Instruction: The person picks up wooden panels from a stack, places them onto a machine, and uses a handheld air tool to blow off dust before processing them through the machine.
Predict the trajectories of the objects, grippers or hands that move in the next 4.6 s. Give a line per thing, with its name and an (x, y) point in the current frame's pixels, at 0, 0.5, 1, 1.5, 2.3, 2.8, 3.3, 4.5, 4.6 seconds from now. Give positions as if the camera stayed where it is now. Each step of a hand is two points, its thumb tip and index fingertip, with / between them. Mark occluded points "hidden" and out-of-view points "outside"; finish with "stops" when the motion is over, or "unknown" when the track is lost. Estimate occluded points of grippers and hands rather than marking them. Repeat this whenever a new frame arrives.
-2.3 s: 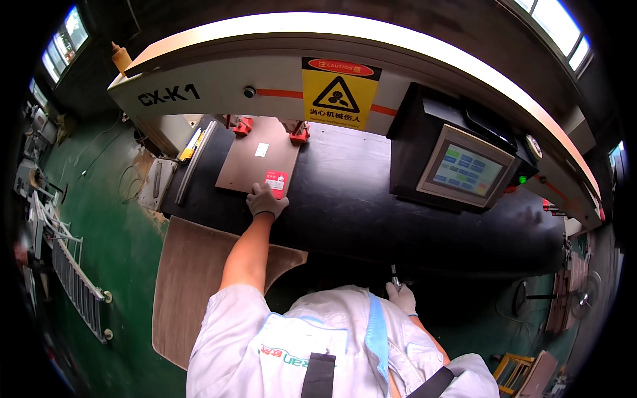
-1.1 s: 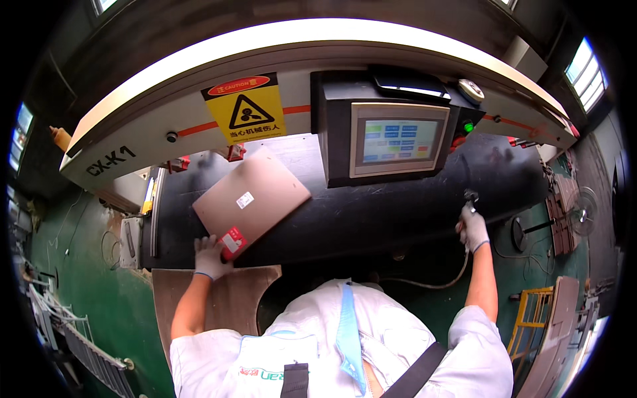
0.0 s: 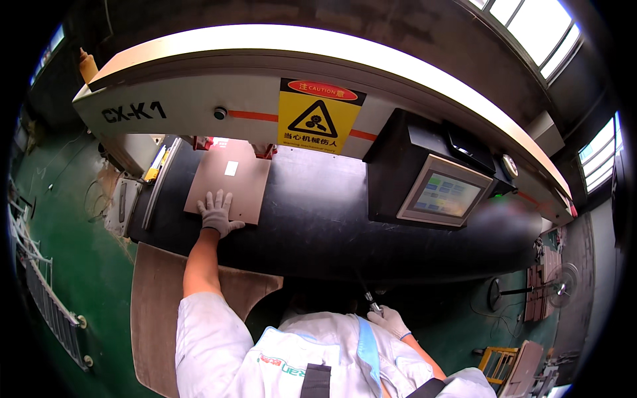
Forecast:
metal air blow gun with hose: (372, 301) (365, 278) (362, 253) stops
left hand: (243, 225)/(227, 194) (241, 173)/(228, 160) (219, 108)/(215, 104) stops
right hand: (370, 314)/(375, 318) (363, 288)/(365, 296) (361, 262)/(360, 274) stops

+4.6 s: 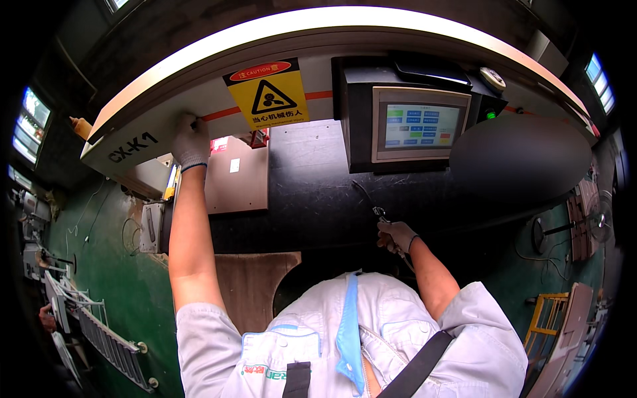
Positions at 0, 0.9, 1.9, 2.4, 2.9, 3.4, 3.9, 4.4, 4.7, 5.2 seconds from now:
brown drilled wooden panel with white label: hidden hidden hidden hidden (420, 156) (428, 165) (436, 177) (420, 174) (412, 161) (407, 157)
metal air blow gun with hose: (380, 213) (416, 293) (410, 281) (440, 286) (453, 308) (482, 260) (472, 239) (461, 219) (450, 202) (442, 187)
left hand: (199, 118)/(195, 118) (202, 117)/(196, 117) (196, 120)/(192, 121) (337, 190)/(333, 183) (381, 184)/(376, 167) (425, 231)/(427, 210) (403, 210)/(401, 188) (395, 217)/(388, 205) (387, 198)/(378, 191) (384, 186)/(372, 184)
right hand: (380, 223)/(381, 235) (414, 300)/(420, 304) (408, 288)/(415, 290) (436, 292)/(437, 300) (449, 312)/(445, 320) (481, 266)/(480, 273) (473, 249)/(475, 251) (464, 231)/(465, 232) (453, 213)/(453, 214) (444, 199)/(445, 205)

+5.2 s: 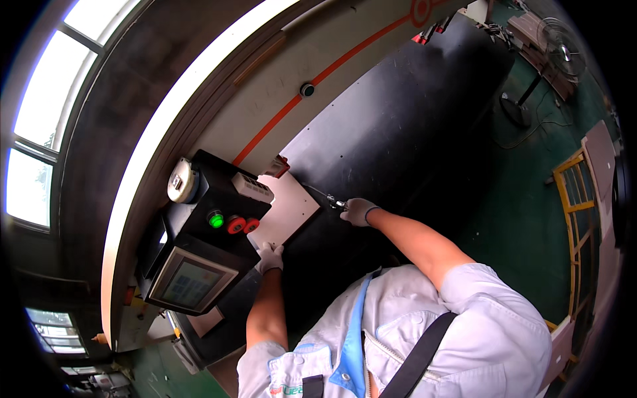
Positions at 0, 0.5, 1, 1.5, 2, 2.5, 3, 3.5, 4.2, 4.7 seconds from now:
brown wooden panel with red sticker: (205, 320) (205, 320) (205, 320) (205, 320) (205, 320) (205, 320) (205, 320) (205, 320) (205, 320) (193, 309)
brown drilled wooden panel with white label: (282, 207) (277, 202) (277, 205) (282, 207) (285, 207) (283, 210) (290, 214) (291, 213) (285, 229) (285, 229)
metal air blow gun with hose: (336, 204) (377, 186) (375, 186) (377, 184) (379, 185) (377, 186) (377, 185) (379, 183) (387, 185) (360, 161)
left hand: (284, 246)/(275, 250) (292, 233)/(286, 230) (291, 219)/(285, 219) (291, 219)/(287, 222) (296, 226)/(288, 224) (291, 240)/(273, 225) (293, 228)/(289, 228) (293, 224)/(291, 223) (263, 295)/(245, 296) (229, 308)/(216, 309)
right hand: (344, 216)/(353, 216) (376, 197)/(381, 208) (375, 198)/(381, 210) (378, 197)/(383, 207) (378, 195)/(385, 206) (376, 197)/(383, 208) (378, 193)/(384, 204) (379, 191)/(384, 203) (382, 191)/(384, 200) (354, 174)/(356, 187)

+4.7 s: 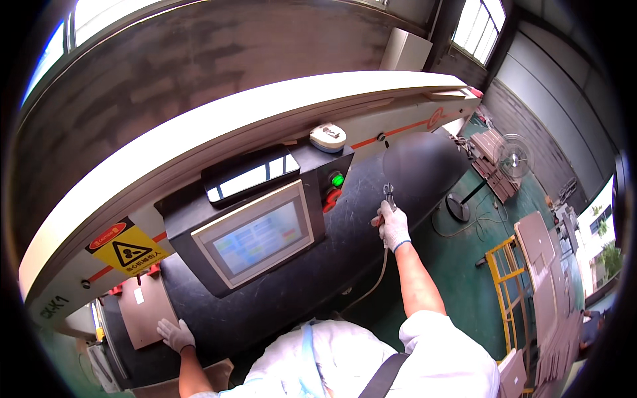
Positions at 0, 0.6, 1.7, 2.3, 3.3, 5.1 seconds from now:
brown wooden panel with red sticker: (145, 308) (143, 310) (190, 365) (220, 384) outside (510, 381)
metal air blow gun with hose: (389, 195) (360, 246) (278, 314) (329, 291) outside outside
left hand: (181, 324)/(162, 321) (183, 329)/(172, 327) (241, 376)/(241, 373) (241, 387)/(239, 379) outside outside/(449, 397)
right hand: (383, 203)/(380, 214) (358, 256)/(361, 267) (283, 320)/(292, 311) (339, 295)/(349, 288) outside outside

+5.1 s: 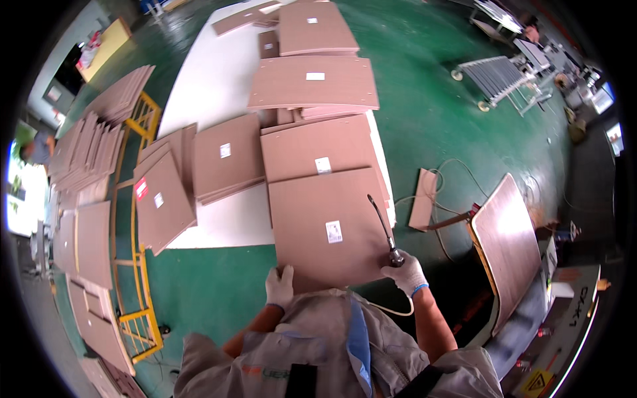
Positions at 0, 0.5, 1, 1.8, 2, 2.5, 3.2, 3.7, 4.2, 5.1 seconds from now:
plain brown wooden panel with white label: (330, 229) (215, 176) (191, 150) (222, 145) (229, 147) (229, 147) (229, 147) hidden hidden hidden
brown drilled wooden panel with white label: (318, 151) (318, 151) (304, 164) (323, 169) (322, 170) (321, 169) (455, 268) (519, 320) (526, 330) (526, 339)
metal air blow gun with hose: (395, 256) (300, 209) (345, 197) (391, 179) (392, 185) (387, 193) (465, 306) (477, 353) (458, 371) outside
left hand: (289, 266)/(286, 270) (172, 205)/(177, 215) (166, 175)/(166, 179) (194, 187)/(192, 174) (227, 187)/(228, 181) (275, 207)/(272, 198) (382, 258)/(380, 248) (507, 285)/(510, 276) (498, 329)/(508, 327) (557, 341)/(556, 341)
right hand: (385, 270)/(389, 259) (293, 221)/(301, 224) (331, 206)/(333, 205) (375, 188)/(387, 187) (376, 198)/(387, 201) (375, 206)/(384, 206) (452, 313)/(450, 317) (475, 351)/(464, 355) (462, 365)/(453, 364) (425, 397)/outside

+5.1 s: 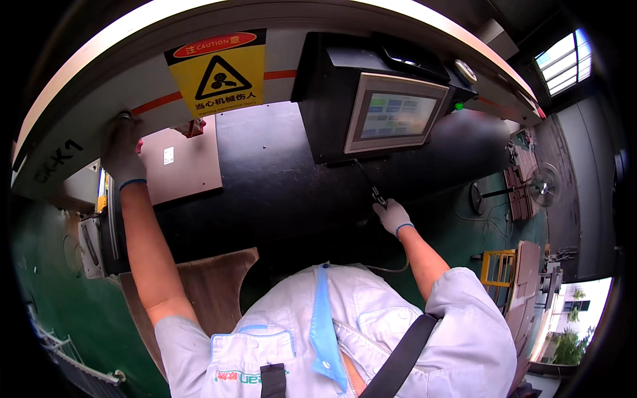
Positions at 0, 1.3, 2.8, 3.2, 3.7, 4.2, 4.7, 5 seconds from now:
brown drilled wooden panel with white label: hidden (342, 184) (347, 129) (353, 142) stops
metal air blow gun with hose: (378, 197) (428, 239) (454, 232) (422, 215) (372, 195) (376, 188) (387, 186) (388, 185)
left hand: (125, 116)/(127, 113) (345, 211)/(339, 221) (350, 152)/(340, 131) (364, 199)/(350, 182) (331, 239)/(314, 226) (284, 230)/(269, 219) stops
right hand: (376, 204)/(386, 208) (429, 248)/(431, 251) (447, 238)/(446, 248) (426, 222)/(427, 221) (375, 205)/(382, 211) (376, 197)/(379, 207) (384, 189)/(380, 203) (385, 188)/(380, 203)

